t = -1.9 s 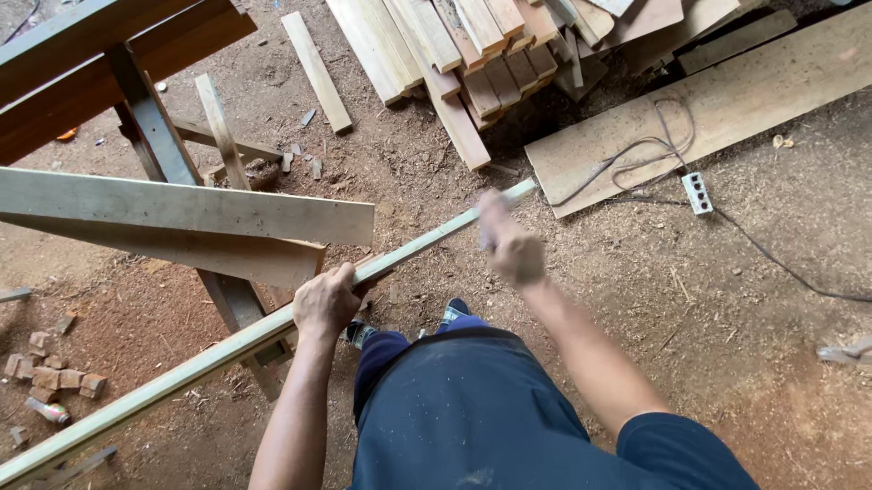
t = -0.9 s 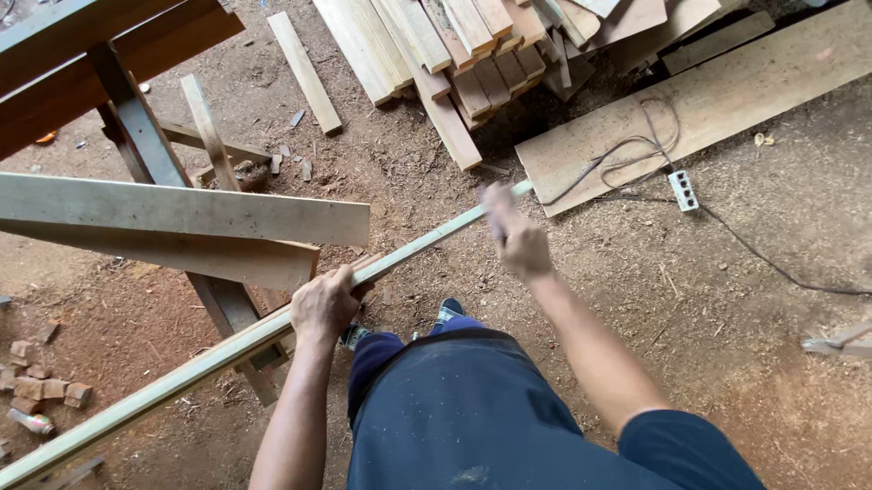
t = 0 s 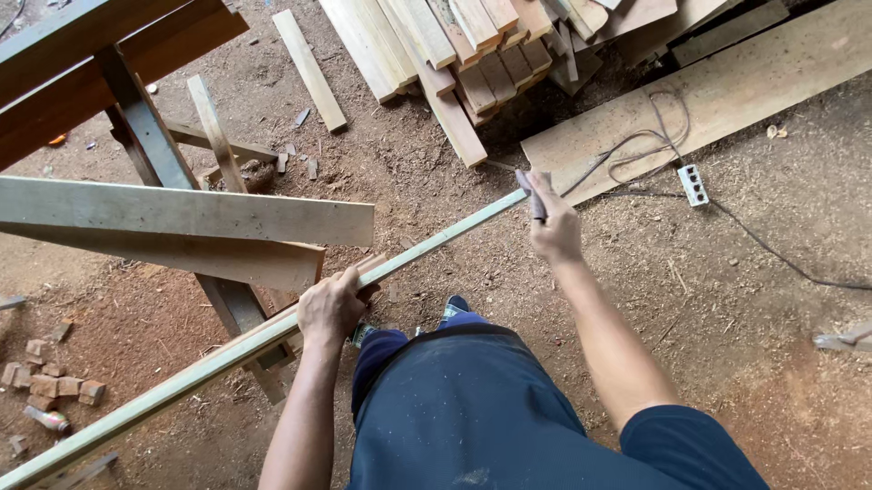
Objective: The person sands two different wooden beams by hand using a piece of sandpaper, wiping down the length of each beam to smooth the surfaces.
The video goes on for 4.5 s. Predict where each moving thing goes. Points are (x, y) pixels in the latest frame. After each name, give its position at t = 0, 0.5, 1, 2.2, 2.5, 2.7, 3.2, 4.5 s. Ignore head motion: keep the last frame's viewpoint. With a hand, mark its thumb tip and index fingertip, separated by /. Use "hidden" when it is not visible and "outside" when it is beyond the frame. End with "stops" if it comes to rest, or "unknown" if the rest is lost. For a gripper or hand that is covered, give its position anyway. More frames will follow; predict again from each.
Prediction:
folded sandpaper: (531, 196) (514, 201) (496, 224) (498, 218) (481, 232) (516, 208) (465, 232) (516, 209)
right hand: (515, 206)/(502, 187) (503, 212)/(491, 193) (514, 206)/(497, 184) (491, 222)/(487, 198) (485, 227)/(475, 207) (505, 208)/(495, 189) (468, 232)/(450, 217) (505, 223)/(497, 204)

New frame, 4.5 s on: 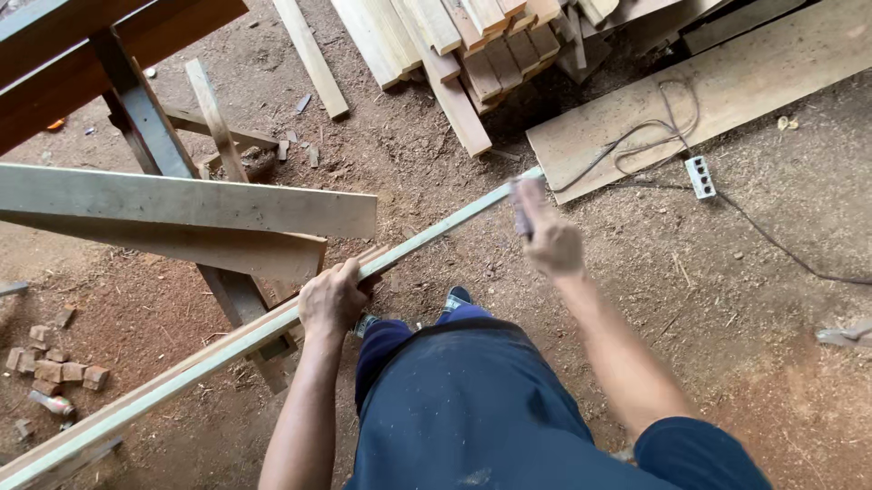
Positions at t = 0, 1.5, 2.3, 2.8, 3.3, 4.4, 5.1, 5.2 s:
folded sandpaper: (522, 208) (495, 243) (527, 193) (505, 201) (522, 180) (541, 171) (531, 173) (539, 180)
long pale wooden plank with a knot: (272, 327) (270, 320) (267, 327) (269, 328) (267, 330) (268, 330) (294, 321) (299, 319)
left hand: (367, 273)/(351, 280) (374, 278)/(345, 279) (369, 278)/(344, 282) (370, 279)/(346, 283) (364, 277)/(344, 282) (411, 263)/(409, 223) (477, 233)/(475, 189) (464, 231)/(450, 220)
right hand: (510, 223)/(502, 203) (514, 228)/(507, 195) (522, 195)/(524, 177) (529, 198)/(507, 187) (524, 201)/(508, 168) (540, 181)/(533, 152) (537, 184)/(532, 159) (532, 189)/(529, 169)

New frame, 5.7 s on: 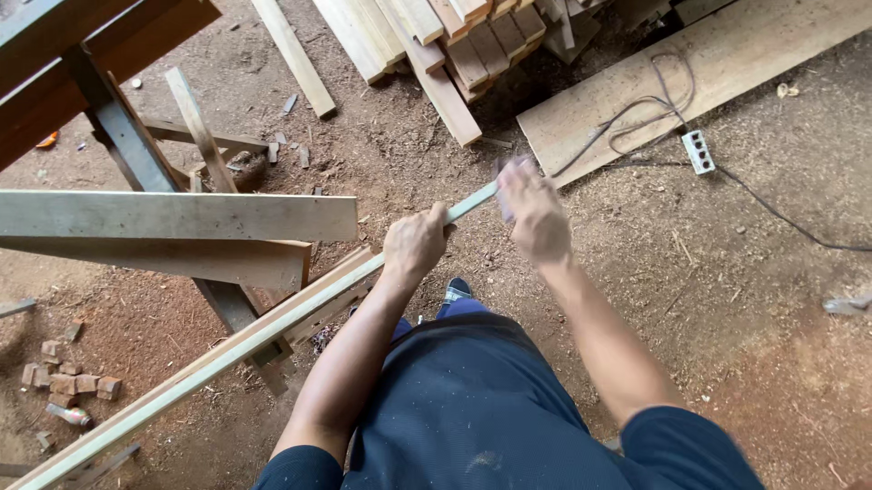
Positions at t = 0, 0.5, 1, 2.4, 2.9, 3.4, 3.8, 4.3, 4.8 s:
folded sandpaper: (507, 191) (490, 196) (473, 206) (577, 152) (543, 137) (528, 140) (509, 147) (518, 140) (524, 150)
long pale wooden plank with a knot: (272, 329) (280, 331) (286, 329) (278, 329) (280, 322) (212, 382) (205, 381) (225, 376) (226, 379)
left hand: (452, 219)/(436, 224) (455, 221)/(439, 223) (455, 219)/(439, 226) (465, 214)/(448, 216) (482, 202)/(451, 208) (393, 321)/(358, 272) (267, 357)/(252, 317) (294, 356)/(270, 338) (296, 352)/(279, 365)
right hand: (497, 197)/(492, 181) (493, 192)/(481, 176) (496, 200)/(482, 183) (576, 156)/(570, 131) (549, 151)/(545, 138) (525, 146)/(532, 143) (502, 153)/(506, 152) (492, 150)/(505, 151) (504, 157)/(521, 160)

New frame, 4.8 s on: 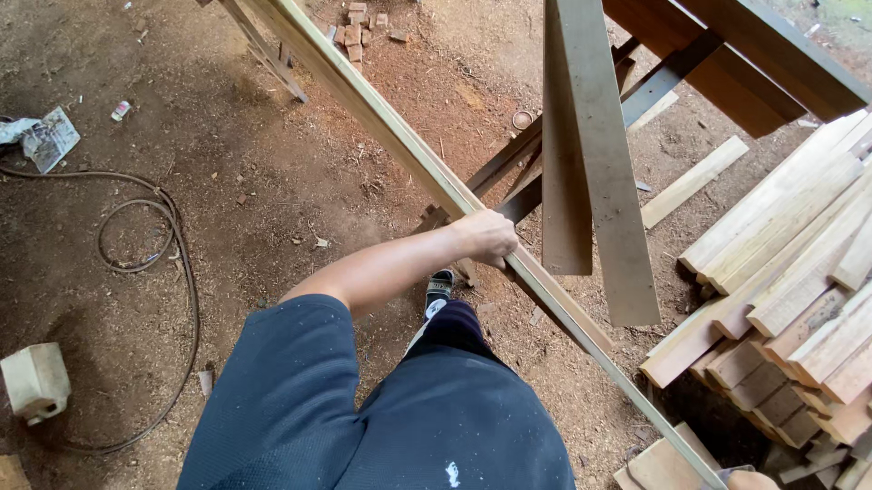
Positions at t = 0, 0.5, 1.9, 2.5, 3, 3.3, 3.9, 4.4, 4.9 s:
folded sandpaper: (736, 474) (758, 466) outside (758, 390) (611, 254) (535, 184) (639, 6) outside outside
long pale wooden plank with a knot: (456, 197) (459, 196) (546, 281) (467, 212) (542, 156) (471, 161) (371, 147) (304, 54) outside
left hand: (506, 267)/(490, 253) (522, 263)/(509, 248) (523, 273)/(546, 265) (566, 270)/(617, 283) (770, 212)/(854, 218) (814, 202)/outside (230, 295)/(125, 272) (127, 152)/(69, 159) (87, 98)/(22, 72)
right hand: (721, 450)/(719, 468) (768, 427)/(764, 439) outside outside unknown

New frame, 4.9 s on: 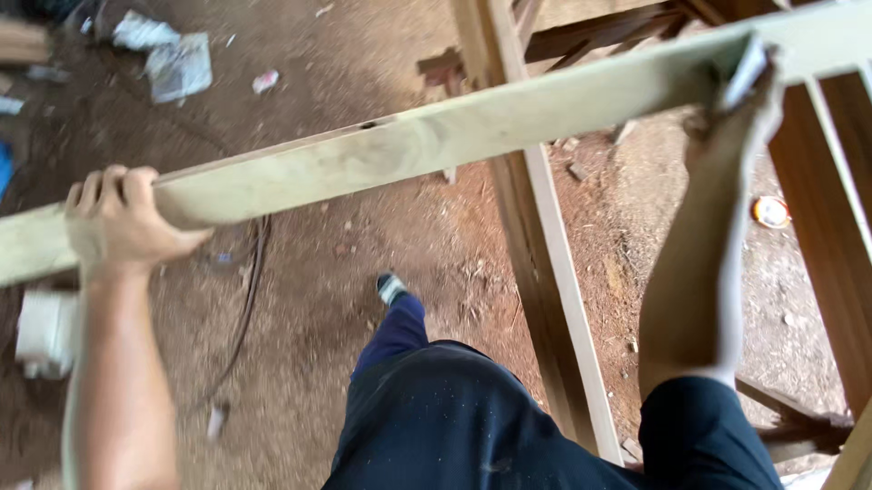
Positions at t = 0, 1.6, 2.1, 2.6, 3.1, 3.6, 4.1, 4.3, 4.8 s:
folded sandpaper: (740, 73) outside outside outside (515, 223) (424, 362) (426, 468) outside outside
long pale wooden plank with a knot: (436, 136) (409, 6) outside outside outside outside hidden hidden hidden
left hand: (208, 215)/(150, 192) (284, 70)/outside (298, 46)/outside (293, 53)/outside (339, 70)/(338, 7) (382, 337)/(405, 310) (419, 451)/(421, 455) outside outside
right hand: (790, 60)/(750, 57) outside outside outside (563, 212)/(561, 214) (451, 392)/(440, 378) (408, 484)/(413, 480) outside outside

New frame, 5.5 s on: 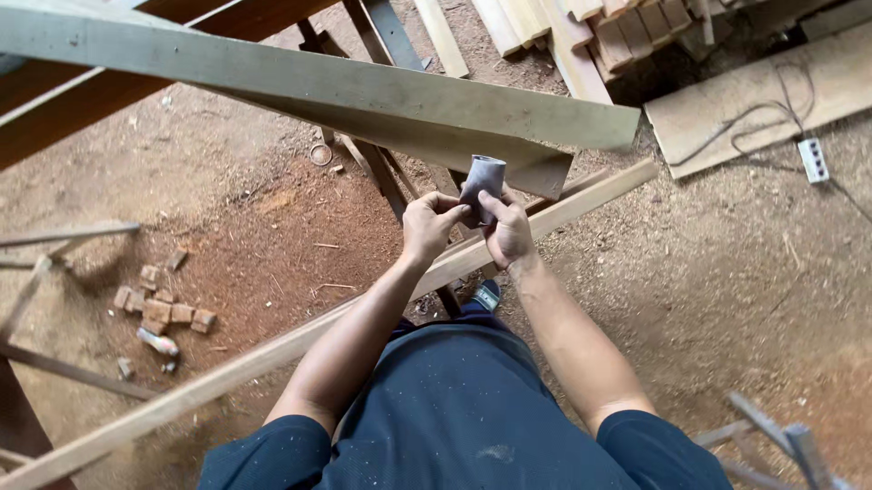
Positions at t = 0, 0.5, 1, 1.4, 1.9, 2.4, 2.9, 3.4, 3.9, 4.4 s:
folded sandpaper: (481, 188) (462, 198) (436, 191) (427, 207) (417, 222) (437, 242) (530, 355) (544, 355) (527, 209) (585, 139)
long grey-green wooden plank: (293, 79) (293, 79) (293, 79) (293, 79) (293, 79) (293, 79) (230, 85) (269, 97) (253, 105) (317, 137)
left hand: (465, 208)/(460, 205) (453, 197)/(466, 208) (434, 197)/(441, 186) (401, 186)/(412, 184) (404, 202)/(411, 207) (421, 204)/(432, 216) (195, 98)/(217, 35) (228, 96)/(260, 59) (290, 121)/(326, 65) (415, 193)/(432, 124)
right hand: (485, 194)/(475, 180) (485, 176)/(458, 170) (456, 179)/(455, 160) (438, 208)/(435, 186) (431, 208)/(425, 213) (436, 226)/(426, 218) (518, 357)/(537, 320) (528, 350)/(566, 324) (526, 185)/(541, 144) (574, 144)/(581, 126)

